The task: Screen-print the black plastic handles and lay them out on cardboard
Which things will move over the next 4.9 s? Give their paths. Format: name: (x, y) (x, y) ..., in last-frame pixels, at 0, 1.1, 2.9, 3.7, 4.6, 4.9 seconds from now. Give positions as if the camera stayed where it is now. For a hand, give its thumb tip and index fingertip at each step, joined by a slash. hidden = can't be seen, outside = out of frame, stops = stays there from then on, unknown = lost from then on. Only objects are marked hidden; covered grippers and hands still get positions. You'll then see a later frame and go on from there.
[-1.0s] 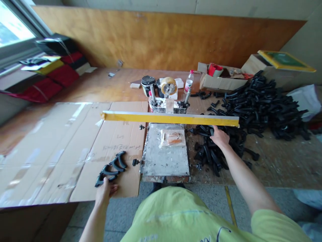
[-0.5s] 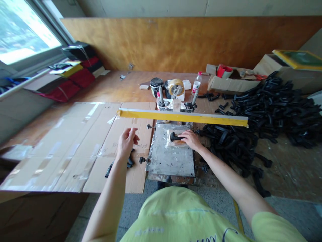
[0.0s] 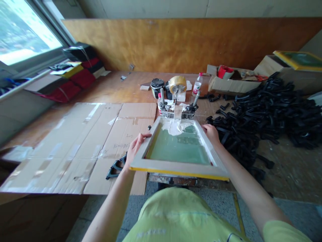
yellow-edged printing screen frame: (179, 144) (175, 152) (184, 120) (179, 140) (175, 151) (175, 152)
small wooden squeegee: (178, 112) (174, 133) (177, 109) (177, 109) (174, 138) (172, 138)
left hand: (143, 136)/(151, 136) (154, 150)/(153, 145) (119, 170)/(121, 176) (141, 129)/(150, 129) (154, 150)/(154, 146) (154, 149)/(153, 146)
right hand: (201, 125)/(197, 123) (175, 136)/(172, 133) (220, 139)/(220, 138) (196, 132)/(196, 130) (180, 139)/(177, 140) (177, 139)/(173, 138)

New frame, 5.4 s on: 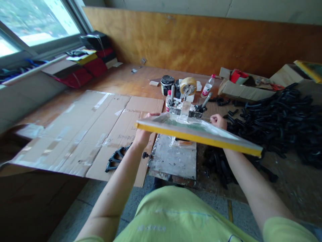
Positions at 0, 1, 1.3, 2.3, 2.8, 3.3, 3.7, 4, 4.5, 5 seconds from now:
yellow-edged printing screen frame: (189, 129) (200, 120) (200, 120) (200, 120) (186, 139) (178, 152) (178, 151) (178, 152) (196, 117) (200, 113)
small wooden squeegee: (185, 110) (185, 110) (185, 110) (185, 110) (185, 110) (181, 126) (181, 133) (181, 127) (187, 106) hidden
black plastic handle: hidden (111, 175) (110, 168) stops
left hand: (152, 116)/(158, 117) (113, 170)/(123, 172) (113, 165)/(119, 171) (147, 129)/(149, 133) (149, 123)/(157, 123) (158, 146)/(156, 140) (158, 146)/(157, 141) (158, 145)/(157, 140) (153, 110)/(160, 111) (173, 157)/(177, 159)

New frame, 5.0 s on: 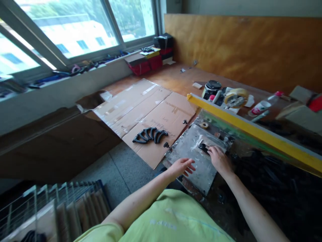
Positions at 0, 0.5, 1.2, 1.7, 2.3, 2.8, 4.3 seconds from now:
black plastic handle: (151, 134) (151, 134) (145, 134) (145, 129) (150, 128) (163, 104) (173, 94)
black plastic handle: (147, 135) (147, 135) (147, 135) (142, 130) (146, 128) (160, 103) (170, 92)
black plastic handle: (143, 138) (143, 138) (143, 138) (136, 130) (140, 127) (156, 101) (167, 92)
black plastic handle: (139, 141) (139, 141) (136, 143) (133, 132) (135, 129) (152, 102) (165, 91)
black plastic handle: (206, 149) (179, 147) (133, 146) (129, 134) (130, 132) (148, 102) (162, 91)
left hand: (193, 159)/(195, 164) (171, 146)/(176, 148) (133, 145)/(137, 150) (135, 135)/(134, 134) (146, 133)/(143, 132) (159, 107)/(157, 107) unknown
right hand: (209, 151)/(207, 152) (178, 148)/(178, 146) (149, 138)/(149, 136) (147, 137)/(147, 133) (148, 134)/(147, 132) (160, 110)/(160, 108) outside

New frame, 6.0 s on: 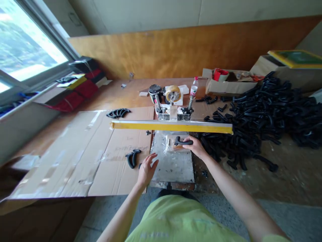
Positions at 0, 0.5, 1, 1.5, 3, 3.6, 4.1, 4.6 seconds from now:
yellow-edged printing screen frame: (172, 126) (172, 126) (169, 153) (171, 155) (180, 129) (187, 124) (187, 124) (175, 147)
small wooden squeegee: (173, 112) (173, 112) (173, 112) (173, 126) (164, 115) stops
black plastic handle: (184, 142) (172, 143) hidden hidden (175, 142) (117, 165) (127, 160) (127, 160)
left hand: (157, 160)/(158, 156) (136, 134)/(139, 130) (139, 142)/(148, 141) (152, 153)/(152, 148) (140, 125)/(147, 124) (123, 160)/(127, 169) (131, 144)/(133, 149) (136, 137)/(146, 137)
right hand: (184, 146)/(185, 143) (173, 146)/(170, 138) unknown

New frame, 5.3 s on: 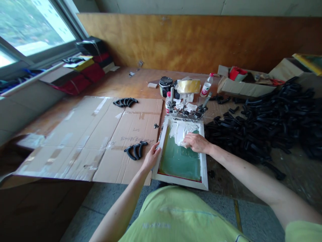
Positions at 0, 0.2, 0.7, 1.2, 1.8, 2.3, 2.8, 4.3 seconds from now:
yellow-edged printing screen frame: (181, 152) (182, 152) (185, 153) (195, 123) (195, 123) (196, 121) (185, 150) (190, 137)
small wooden squeegee: (184, 141) (182, 137) (187, 115) (189, 111) stops
black plastic handle: hidden hidden hidden (185, 138) (125, 157) (124, 160) stops
left hand: (161, 148)/(160, 143) (160, 148)/(159, 143) (157, 140)/(160, 137) (171, 136)/(173, 137) (126, 158)/(129, 165) (150, 115)/(157, 119) (154, 137)/(160, 136) (148, 123)/(158, 123)
right hand: (188, 142)/(185, 144) (187, 140)/(181, 140) (191, 117)/(190, 108) (185, 145)/(185, 143) (213, 145)/(209, 145) (185, 142)/(183, 140) (209, 128)/(206, 125) (207, 118)/(205, 118)

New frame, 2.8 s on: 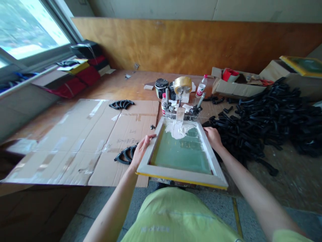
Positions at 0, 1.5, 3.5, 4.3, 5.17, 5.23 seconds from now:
yellow-edged printing screen frame: (181, 149) (186, 136) (182, 146) (177, 150) (195, 121) (196, 120)
small wooden squeegee: (180, 114) (180, 114) (180, 114) (180, 138) (181, 108) (181, 108)
left hand: (149, 137)/(156, 136) (142, 123)/(153, 123) (147, 135)/(155, 135) (156, 151)/(156, 146) (145, 116)/(154, 115) (146, 114)/(154, 114)
right hand: (204, 127)/(200, 124) (202, 117)/(200, 117) (202, 130)/(197, 127) (183, 140)/(181, 142) unknown

